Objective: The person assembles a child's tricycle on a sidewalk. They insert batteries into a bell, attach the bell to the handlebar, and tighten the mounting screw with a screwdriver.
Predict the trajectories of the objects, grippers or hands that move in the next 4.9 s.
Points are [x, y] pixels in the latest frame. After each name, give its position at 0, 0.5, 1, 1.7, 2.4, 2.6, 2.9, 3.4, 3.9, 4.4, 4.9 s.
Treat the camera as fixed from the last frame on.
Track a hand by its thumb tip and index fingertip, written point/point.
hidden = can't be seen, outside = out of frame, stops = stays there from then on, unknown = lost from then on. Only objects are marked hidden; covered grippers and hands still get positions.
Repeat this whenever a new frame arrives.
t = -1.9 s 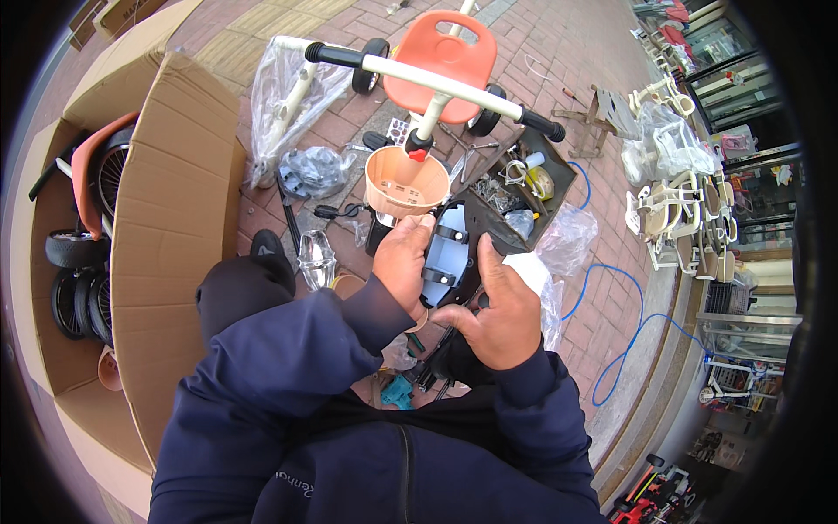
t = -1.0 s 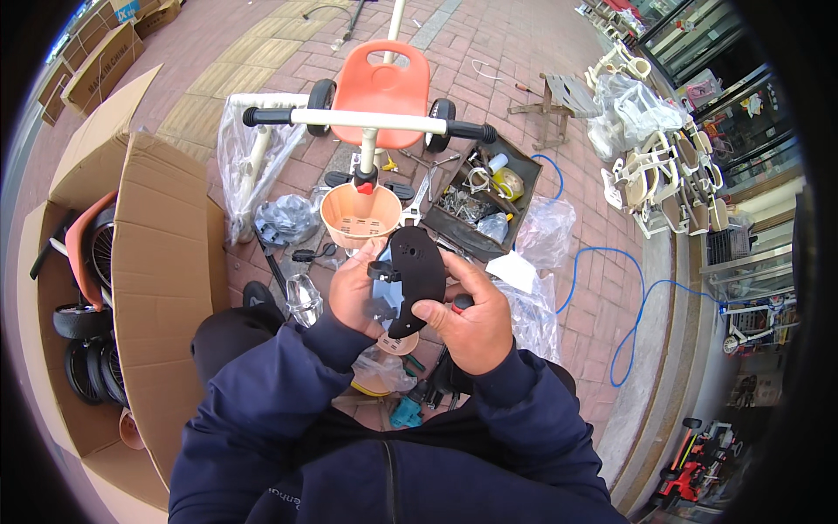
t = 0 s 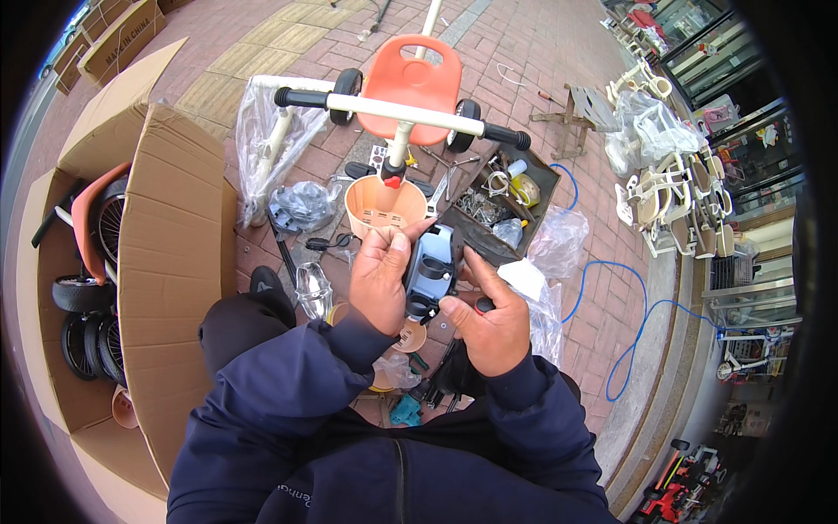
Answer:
blue and black plastic bell: [433, 272] [436, 277] [437, 284] [438, 281] [420, 262] [423, 265] [421, 264] [420, 262] [368, 217] [333, 202] [336, 205]
red-handled screwdriver: [482, 307] [471, 310] [472, 336] [469, 325] [553, 325] [531, 320] [526, 317] [525, 314] [483, 287] [459, 272] [460, 274]
left hand: [396, 231]/[413, 236] [403, 242]/[424, 234] [406, 239]/[415, 238] [434, 284]/[436, 282] [419, 257]/[427, 262] [422, 260]/[431, 265] [423, 259]/[433, 261] [421, 256]/[431, 262] [375, 213]/[384, 210] [343, 205]/[344, 192] [348, 209]/[341, 196]
right hand: [443, 306]/[466, 253] [428, 315]/[456, 243] [453, 295]/[446, 266] [455, 271]/[452, 271] [642, 313]/[630, 278] [614, 308]/[601, 279] [607, 303]/[595, 275] [608, 308]/[596, 276] [472, 306]/[525, 255] [452, 302]/[498, 240] [457, 299]/[498, 251]

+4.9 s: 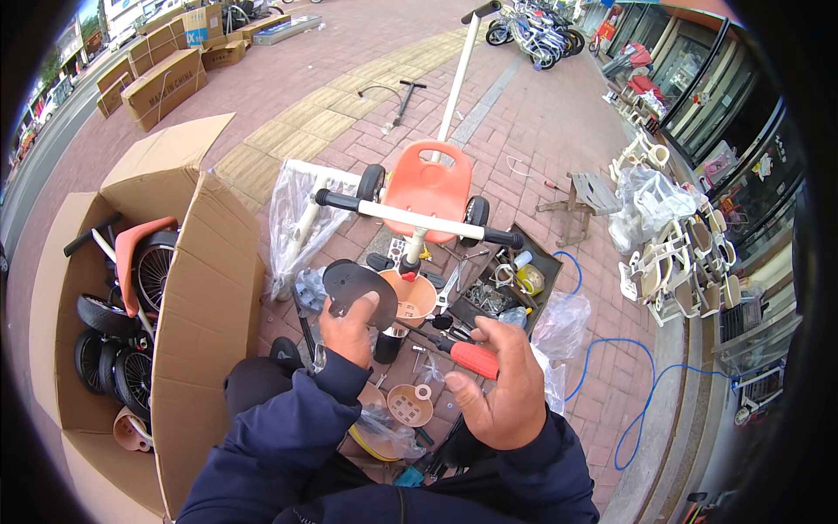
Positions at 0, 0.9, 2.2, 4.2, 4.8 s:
blue and black plastic bell: [360, 292] [357, 290] [355, 290] [371, 295] [401, 320]
red-handled screwdriver: [454, 350] [456, 347] [454, 342] [472, 347] [449, 320]
left hand: [369, 296]/[364, 285] [367, 296]/[361, 285] [366, 295]/[358, 286] [373, 294]/[376, 288] [373, 301]/[417, 295]
right hand: [452, 369]/[484, 332] [452, 364]/[483, 326] [452, 358]/[483, 316] [490, 342]/[508, 324] [425, 347]/[429, 337]

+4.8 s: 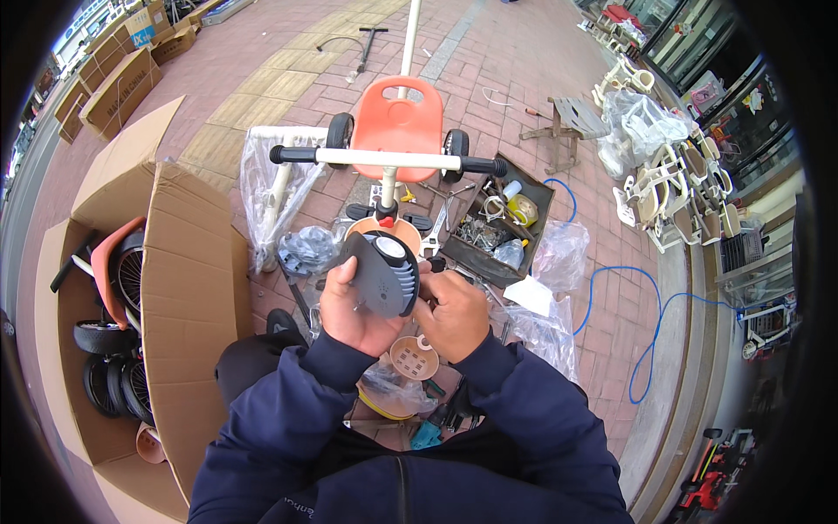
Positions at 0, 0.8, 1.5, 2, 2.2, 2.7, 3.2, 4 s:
blue and black plastic bell: [382, 272] [413, 286] [417, 312] [414, 305] [417, 308] [416, 307] [417, 304] [423, 302]
red-handled screwdriver: [436, 265] [481, 284] [470, 311] [483, 298] [487, 301] [485, 303] [481, 296] [473, 293]
small silver screw: hidden [440, 274] [433, 294] [451, 294] [460, 298] [457, 301] [449, 290] hidden
left hand: [348, 257]/[396, 242] [408, 289]/[409, 256] [378, 294]/[429, 261] [432, 341]/[423, 257] [432, 351]/[425, 263] [427, 351]/[417, 262] [425, 335]/[420, 256] [441, 319]/[428, 260]
right hand: [414, 298]/[417, 287] [452, 284]/[449, 274] [444, 298]/[446, 289] [456, 297]/[458, 290] [468, 299]/[468, 298] [464, 305]/[468, 299] [458, 293]/[459, 287] [455, 281]/[459, 275]

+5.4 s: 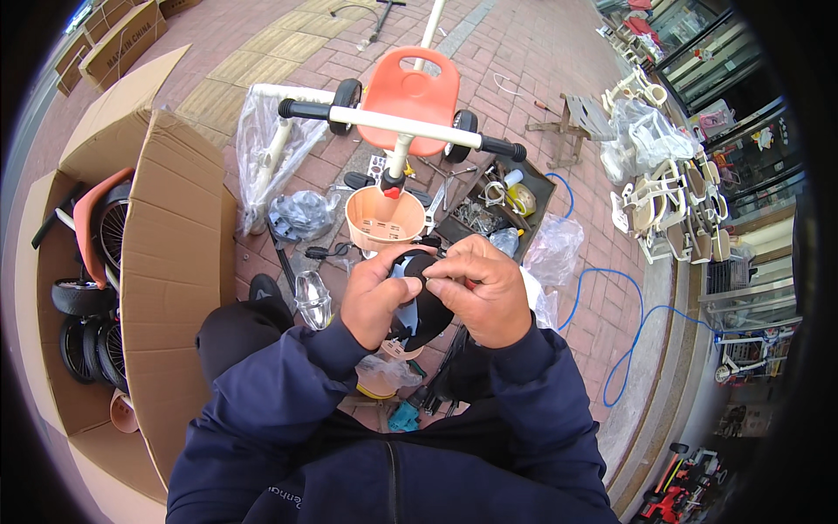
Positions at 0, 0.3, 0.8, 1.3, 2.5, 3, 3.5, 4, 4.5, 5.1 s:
blue and black plastic bell: [419, 301] [420, 301] [428, 313] hidden [395, 270] [365, 244] [347, 241] [355, 207] [327, 192] [344, 196]
red-handled screwdriver: [463, 279] [483, 266] [547, 322] [544, 322] [510, 278] [497, 269] [476, 268] [481, 242] [450, 240] [460, 255]
small silver screw: [424, 276] [421, 272] [439, 282] [434, 283] [394, 245] [361, 228] hidden hidden hidden hidden
left hand: [411, 285]/[430, 253] [405, 278]/[428, 257] [413, 282]/[437, 273] unknown
right hand: [436, 287]/[431, 272] [468, 265]/[463, 251] [625, 336]/[637, 309] [626, 336]/[638, 309] [521, 290]/[549, 251] [508, 284]/[539, 245] [503, 280]/[516, 244] [507, 245]/[514, 215] [482, 243]/[477, 221] [488, 264]/[489, 240]

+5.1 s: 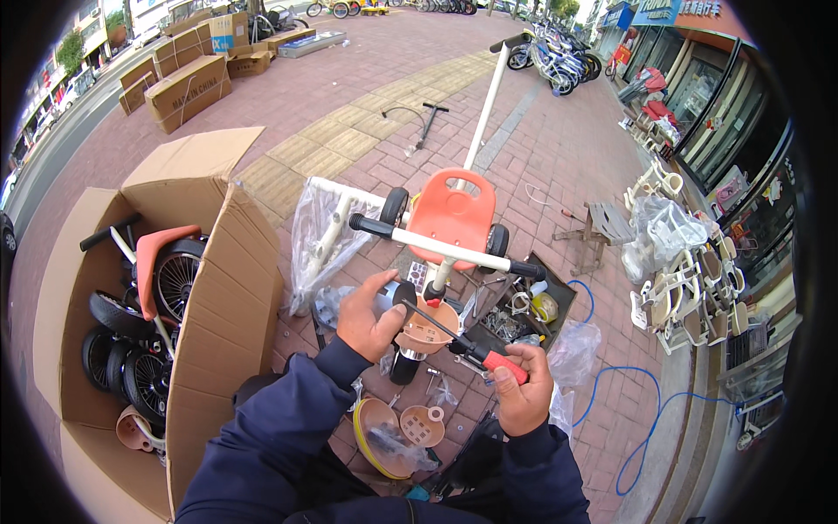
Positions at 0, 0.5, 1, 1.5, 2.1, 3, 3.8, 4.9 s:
red-handled screwdriver: [484, 356] [486, 355] [483, 362] [483, 360] [477, 372] [470, 379] [463, 375] [459, 380]
left hand: [399, 310]/[394, 275] [399, 306]/[392, 269] [399, 310]/[392, 266] [399, 309]/[393, 269] [404, 313]/[403, 273] [407, 315]/[405, 276] [407, 321]/[408, 283] [406, 326]/[412, 290]
right hand: [507, 363]/[509, 345] [498, 365]/[501, 355] [507, 363]/[485, 357] [485, 375]/[498, 353] [483, 374]/[475, 371] [468, 390]/[473, 365] [462, 385]/[474, 370] [465, 389]/[460, 376]

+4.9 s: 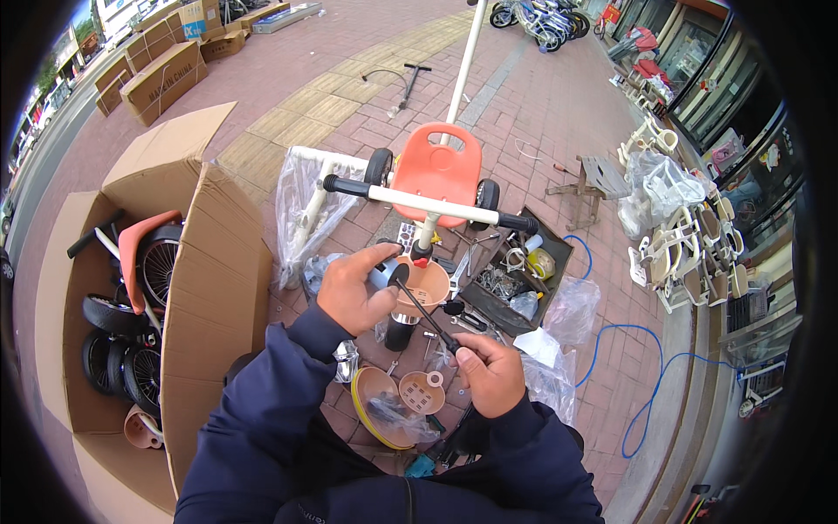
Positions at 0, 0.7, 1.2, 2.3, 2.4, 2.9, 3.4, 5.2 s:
blue and black plastic bell: [388, 275] [411, 310] [447, 308] [395, 254] [398, 257] [382, 246] [385, 244] [388, 243]
red-handled screwdriver: [452, 345] [508, 328] [463, 370] [451, 343] [460, 359] [462, 338] [469, 336] [525, 324]
left hand: [391, 290]/[394, 251] [395, 274]/[419, 278] [435, 325]/[447, 275] [391, 298]/[393, 227] [391, 300]/[397, 230] [379, 281]/[380, 221] [386, 283]/[381, 222] [400, 288]/[389, 223]
right hand: [458, 354]/[453, 340] [487, 332]/[490, 331] [465, 332]/[450, 332] [469, 365]/[461, 338] [460, 369]/[456, 344] [467, 358]/[475, 338] [493, 332]/[481, 335] [540, 320]/[531, 322]

